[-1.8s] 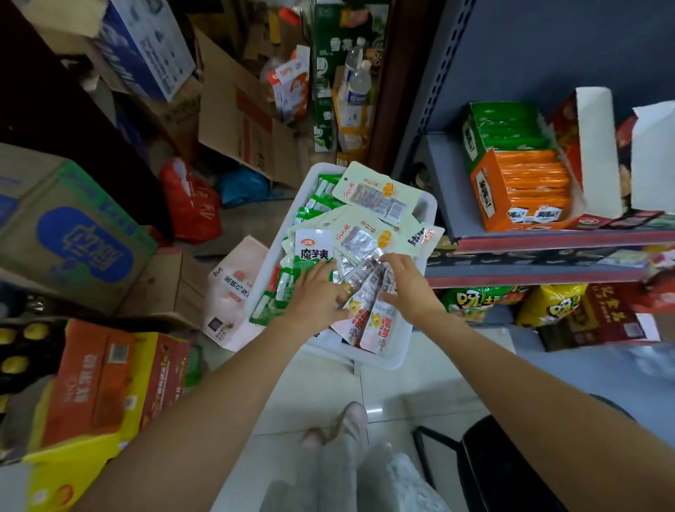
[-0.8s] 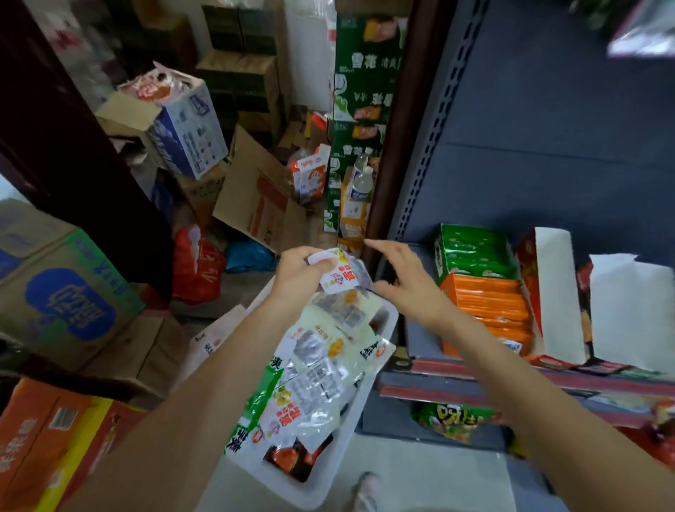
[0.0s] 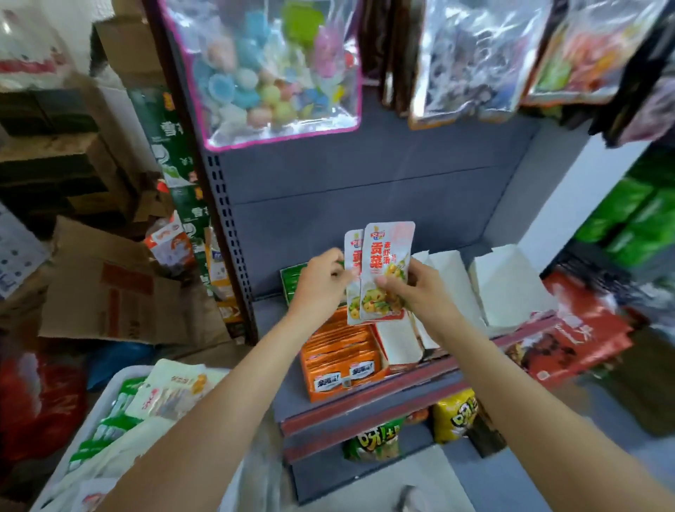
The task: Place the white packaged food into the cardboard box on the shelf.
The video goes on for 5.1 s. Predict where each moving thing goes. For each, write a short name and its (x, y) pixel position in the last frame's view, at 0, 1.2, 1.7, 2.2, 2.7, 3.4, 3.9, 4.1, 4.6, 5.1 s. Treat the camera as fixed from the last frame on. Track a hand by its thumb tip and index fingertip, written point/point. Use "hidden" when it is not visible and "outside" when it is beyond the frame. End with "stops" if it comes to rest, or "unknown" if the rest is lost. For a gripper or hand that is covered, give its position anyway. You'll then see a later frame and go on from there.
white snack packets with red lettering: (380, 271) (564, 222) (548, 236) (544, 254) (546, 250) (547, 248) (578, 241) (578, 241) hidden hidden
left hand: (356, 268)/(355, 270) (512, 256)/(506, 240) (524, 253)/(506, 247) (522, 252)/(505, 240) (515, 236)/(510, 239) (512, 241)/(506, 237) (505, 232)/(499, 229) (458, 251)/(454, 251) (305, 324)/(314, 332) (162, 460)/(166, 465)
right hand: (375, 276)/(376, 265) (547, 232)/(546, 224) (529, 248)/(526, 240) (524, 249)/(516, 245) (521, 248)/(516, 237) (528, 242)/(521, 241) (514, 231)/(499, 228) (470, 242)/(458, 244) (320, 317)/(309, 323) (222, 391)/(217, 399)

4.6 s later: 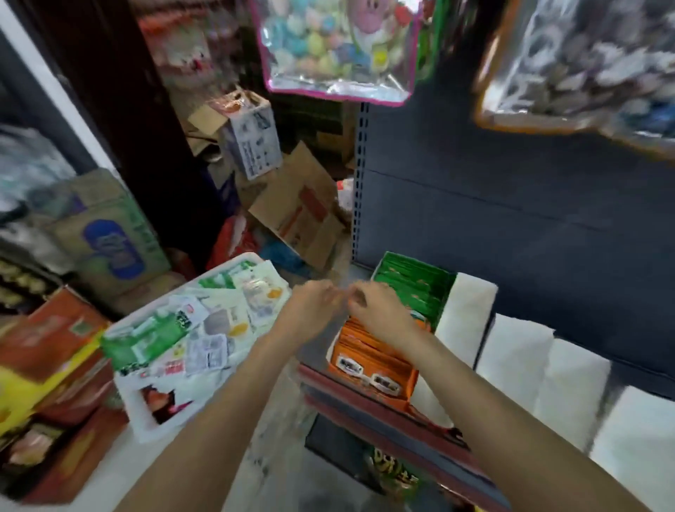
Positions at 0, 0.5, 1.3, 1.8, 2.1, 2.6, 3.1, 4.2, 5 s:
pale enoki mushroom pouches: (262, 290) (262, 290) (256, 290) (244, 296) (246, 293) (222, 266) (287, 240) (577, 343) outside
left hand: (336, 296)/(339, 308) (204, 312)/(207, 318) (197, 311)/(205, 300) (214, 323)/(213, 305) (216, 312)/(214, 291) (205, 248)/(204, 248) (285, 242)/(291, 242) (559, 321)/(552, 318) (649, 395)/(653, 380)
right hand: (354, 301)/(343, 299) (261, 302)/(258, 305) (239, 320)/(263, 295) (238, 307)/(240, 312) (238, 304)/(245, 308) (235, 274)/(240, 269) (294, 261)/(294, 250) (589, 368)/(598, 356) outside

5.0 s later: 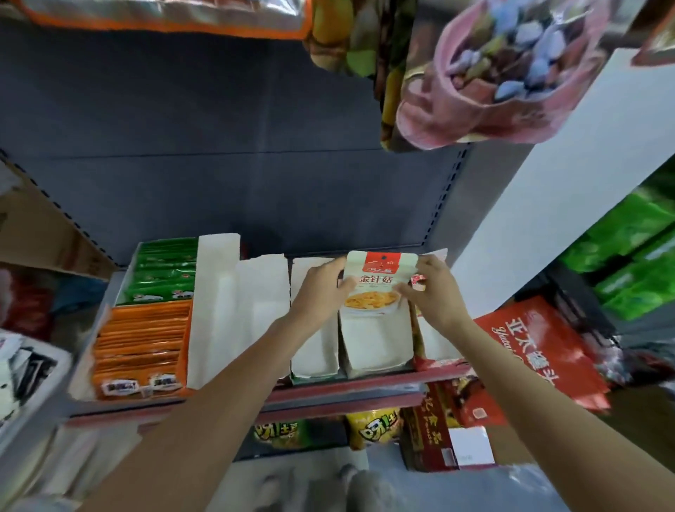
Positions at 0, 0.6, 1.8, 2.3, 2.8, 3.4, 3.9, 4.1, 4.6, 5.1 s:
pale enoki mushroom pouches: (377, 281) (371, 290) (396, 294) stops
pale enoki mushroom pouches: hidden hidden outside outside outside outside outside outside outside (6, 322)
left hand: (353, 275)/(358, 260) (355, 272)/(355, 265) (121, 308)/(127, 302) outside outside outside outside outside outside (3, 307)/outside
right hand: (396, 283)/(395, 269) (396, 278)/(392, 267) (179, 290)/(168, 287) outside outside outside outside outside outside (6, 260)/(10, 267)

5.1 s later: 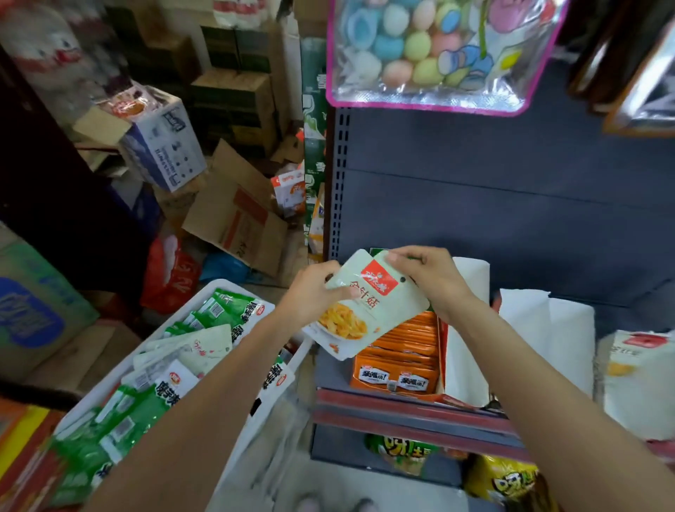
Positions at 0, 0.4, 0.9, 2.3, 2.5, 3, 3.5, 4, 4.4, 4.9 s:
pale enoki mushroom pouches: (366, 303) (385, 265) (519, 267) (674, 362) (656, 368) (647, 375) (636, 380) (669, 434) stops
left hand: (362, 290)/(350, 288) (342, 244)/(338, 235) (507, 260)/(506, 243) (649, 339)/(643, 324) (632, 342)/(627, 331) (642, 337)/(656, 328) (646, 338)/(651, 322) (507, 388)/(508, 384) (236, 404)/(226, 386) (222, 418)/(177, 382)
right hand: (387, 255)/(381, 260) (439, 253)/(431, 261) (565, 226)/(536, 252) outside outside outside (674, 344)/(674, 327) (526, 378)/(512, 368) (287, 392)/(280, 369) (235, 395)/(228, 358)

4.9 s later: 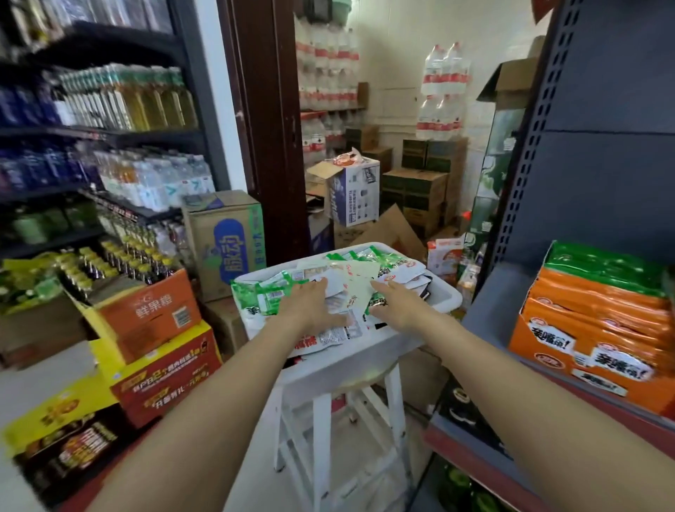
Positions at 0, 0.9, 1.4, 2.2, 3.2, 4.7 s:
pale enoki mushroom pouches: (356, 287) (349, 284) (366, 277) (455, 259) hidden outside
left hand: (352, 317)/(326, 275) (350, 324)/(321, 281) (359, 306)/(334, 269) (434, 262)/(440, 246) outside outside
right hand: (369, 305)/(372, 277) (351, 303)/(373, 293) (388, 257)/(393, 260) (466, 249)/(488, 226) unknown

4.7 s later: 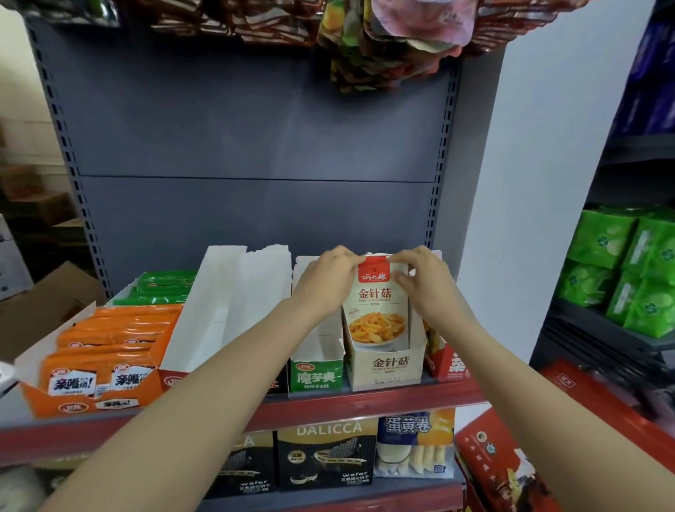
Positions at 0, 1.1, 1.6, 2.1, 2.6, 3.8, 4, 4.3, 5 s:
pale enoki mushroom pouches: (377, 302) hidden hidden hidden hidden (349, 300) (349, 300) (349, 300) hidden
pale enoki mushroom pouches: hidden hidden outside outside outside (187, 276) (275, 269) (381, 251) (375, 287)
left hand: (362, 265)/(366, 249) outside outside outside outside (163, 280)/(160, 272) (245, 269)/(250, 257) (353, 257)/(353, 247) (355, 268)/(343, 246)
right hand: (394, 268)/(387, 255) outside outside outside outside (226, 268)/(229, 264) (307, 264)/(313, 261) (401, 252)/(407, 240) (392, 278)/(402, 241)

